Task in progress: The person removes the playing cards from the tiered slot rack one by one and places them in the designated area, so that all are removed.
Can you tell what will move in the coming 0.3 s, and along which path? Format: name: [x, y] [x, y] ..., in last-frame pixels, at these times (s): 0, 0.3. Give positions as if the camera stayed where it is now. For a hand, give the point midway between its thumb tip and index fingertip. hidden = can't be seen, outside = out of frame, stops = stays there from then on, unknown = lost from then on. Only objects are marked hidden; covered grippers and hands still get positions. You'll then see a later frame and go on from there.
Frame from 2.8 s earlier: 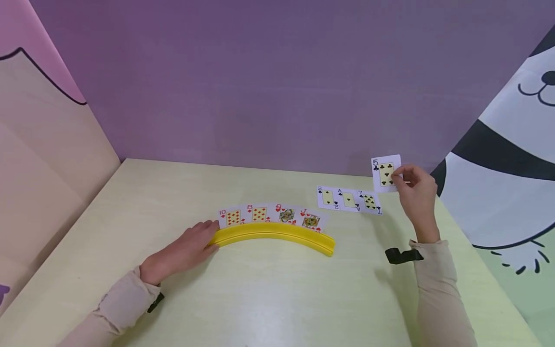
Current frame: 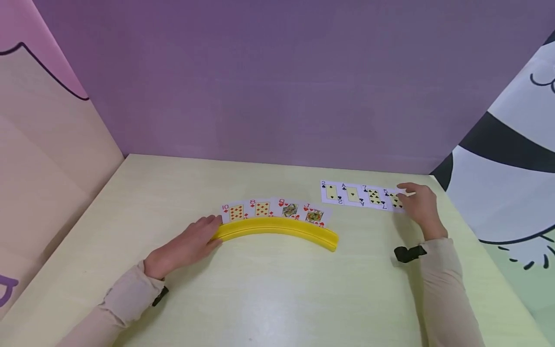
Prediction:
right hand: [403, 189] [388, 182]

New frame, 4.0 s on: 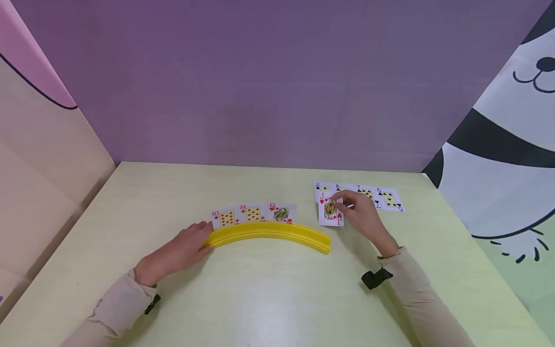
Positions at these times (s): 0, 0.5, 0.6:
right hand: [342, 202] [340, 213] [340, 213]

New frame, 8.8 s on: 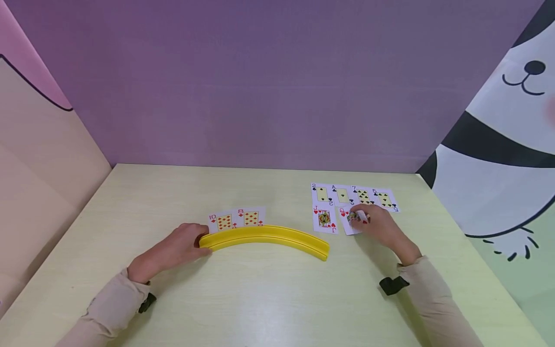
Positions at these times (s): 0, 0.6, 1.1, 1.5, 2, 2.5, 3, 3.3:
right hand: [358, 216] [354, 218] [353, 218] [353, 218] [356, 212] [346, 208] [318, 205] [302, 204]

